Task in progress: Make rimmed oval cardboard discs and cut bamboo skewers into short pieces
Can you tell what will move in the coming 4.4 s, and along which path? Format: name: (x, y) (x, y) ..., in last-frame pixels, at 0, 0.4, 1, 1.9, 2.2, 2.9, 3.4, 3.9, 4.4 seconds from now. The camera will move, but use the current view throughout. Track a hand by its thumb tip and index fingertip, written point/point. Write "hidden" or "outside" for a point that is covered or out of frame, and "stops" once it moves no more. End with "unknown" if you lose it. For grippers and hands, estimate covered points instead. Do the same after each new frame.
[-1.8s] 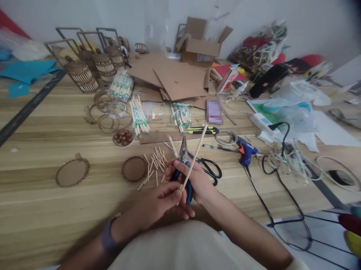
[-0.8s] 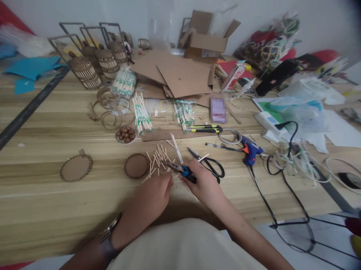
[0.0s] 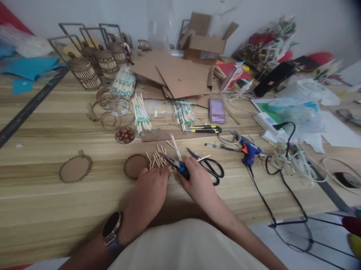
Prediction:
blue-handled pliers: (179, 167) (178, 166) (176, 165) (188, 165) (186, 168) (182, 170) (184, 170) (194, 188) (185, 186)
bamboo skewer: (189, 164) (190, 162) (188, 161) (192, 159) (191, 158) (163, 147) (167, 152) (175, 165) (180, 167)
short bamboo piece: hidden hidden hidden hidden hidden hidden (169, 172) (169, 185) (170, 188)
left hand: (160, 176)/(164, 179) (160, 175)/(163, 178) (159, 173)/(162, 177) (168, 164)/(168, 170) (178, 170)/(178, 175) (175, 163)/(173, 168) (175, 168)/(175, 172) (175, 183)/(177, 185) (179, 187)/(180, 195)
right hand: (178, 171)/(178, 168) (178, 170)/(179, 167) (176, 170)/(177, 166) (183, 169)/(183, 168) (183, 173)/(176, 163) (171, 176)/(173, 155) (174, 178)/(176, 164) (199, 207)/(189, 197) (191, 204)/(183, 196)

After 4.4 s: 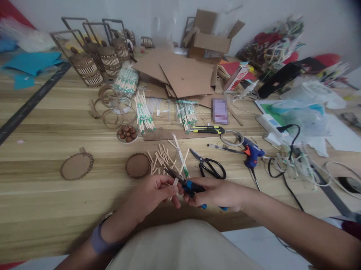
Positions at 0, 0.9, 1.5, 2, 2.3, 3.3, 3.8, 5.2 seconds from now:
blue-handled pliers: (188, 187) (187, 186) (187, 186) (185, 182) (191, 174) (177, 165) (188, 165) (179, 165)
bamboo skewer: (182, 167) (184, 167) (184, 167) (183, 164) (165, 147) (172, 169) (178, 173) (168, 156)
short bamboo piece: (173, 188) (174, 188) (174, 185) (173, 182) (156, 163) hidden hidden hidden
left hand: (182, 188)/(182, 196) (182, 188)/(185, 196) (179, 183)/(179, 198) (177, 179)/(176, 193) (161, 165)/(163, 174) (160, 174)/(165, 178) (171, 174)/(167, 189) (176, 163)/(175, 169)
right hand: (193, 206)/(186, 197) (193, 201)/(187, 197) (192, 201)/(184, 196) (188, 195)/(182, 192) (186, 183)/(185, 185) (176, 169)/(177, 166) (181, 169)/(186, 172) (169, 176)/(172, 150)

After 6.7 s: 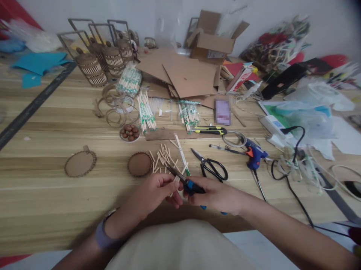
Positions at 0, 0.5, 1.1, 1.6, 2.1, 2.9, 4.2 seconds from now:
blue-handled pliers: (188, 185) (188, 185) (188, 184) (201, 166) (181, 170) (182, 176) (181, 172)
bamboo skewer: (182, 173) (183, 173) (183, 171) (168, 161) (173, 166) hidden (171, 171)
short bamboo piece: (173, 185) (174, 181) (175, 180) (159, 165) hidden hidden (168, 173)
left hand: (185, 183)/(182, 193) (183, 181)/(179, 190) (181, 177)/(176, 193) (164, 167)/(159, 181) (165, 175)/(168, 178) (172, 171)/(169, 176) (180, 169)/(180, 179)
right hand: (191, 203)/(183, 196) (187, 196)/(186, 195) (188, 196)/(185, 195) (191, 172)/(188, 169) (182, 174)/(180, 171) (179, 179)/(179, 180) (166, 187)/(171, 166)

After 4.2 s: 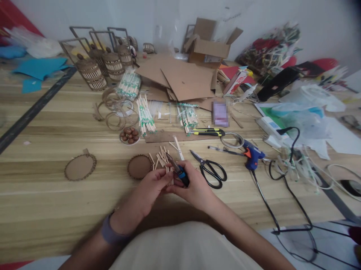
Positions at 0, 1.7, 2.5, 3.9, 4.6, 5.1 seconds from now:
blue-handled pliers: (180, 173) (208, 155) (193, 161) (190, 188) stops
bamboo skewer: hidden (197, 162) (165, 147) (188, 163) stops
short bamboo piece: (168, 175) (142, 206) (166, 172) (175, 187) stops
left hand: (179, 171)/(180, 181) (165, 190)/(176, 195) (175, 165)/(177, 172) (185, 185)/(186, 197) (184, 185)/(183, 201) (184, 185)/(181, 205)
right hand: (166, 189)/(170, 168) (194, 158)/(199, 156) (175, 168)/(184, 158) (189, 207)/(186, 198) (188, 204)/(187, 197) (188, 204)/(191, 198)

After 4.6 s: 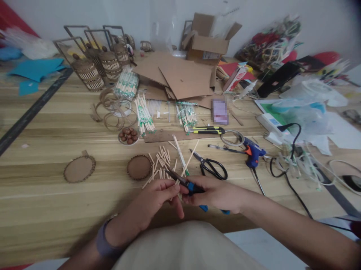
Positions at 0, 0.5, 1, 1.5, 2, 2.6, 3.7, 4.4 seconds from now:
blue-handled pliers: (189, 187) (189, 188) (188, 188) (188, 188) (197, 174) (182, 169) (187, 176) (182, 170)
bamboo skewer: (188, 163) (189, 163) (189, 164) (189, 163) (176, 152) (191, 164) (188, 166) (168, 153)
short bamboo piece: (175, 187) (176, 186) (175, 186) (175, 185) (162, 173) hidden hidden hidden
left hand: (184, 185)/(183, 201) (184, 186)/(182, 205) (183, 183)/(183, 198) (182, 182)/(185, 196) (165, 173)/(168, 184) (162, 178)/(163, 182) (167, 170)/(169, 184) (170, 162)/(172, 173)
right hand: (188, 204)/(187, 197) (189, 203)/(191, 198) (183, 203)/(187, 199) (187, 203)/(187, 197) (189, 178)/(188, 178) (178, 170)/(181, 168) (180, 180)/(176, 175) (170, 178)/(174, 155)

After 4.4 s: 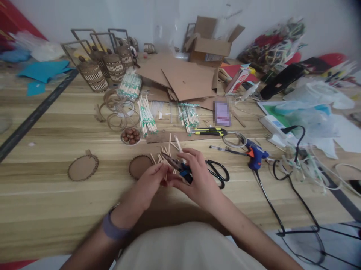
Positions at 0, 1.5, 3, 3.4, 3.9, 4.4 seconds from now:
blue-handled pliers: (183, 170) (187, 180) (188, 181) (188, 183) stops
bamboo skewer: (169, 154) (172, 151) (187, 157) (176, 151) (185, 154) (185, 154)
short bamboo piece: hidden (164, 169) (174, 174) (166, 166) hidden hidden
left hand: (172, 163)/(174, 173) (173, 164)/(174, 176) (180, 174)/(182, 187) (170, 167)/(171, 178) (163, 166)/(165, 164) (165, 165)/(167, 163)
right hand: (171, 179)/(175, 155) (192, 198)/(184, 189) (196, 201)/(183, 190) (196, 204)/(186, 193) (193, 202)/(185, 194) (192, 195)/(184, 184)

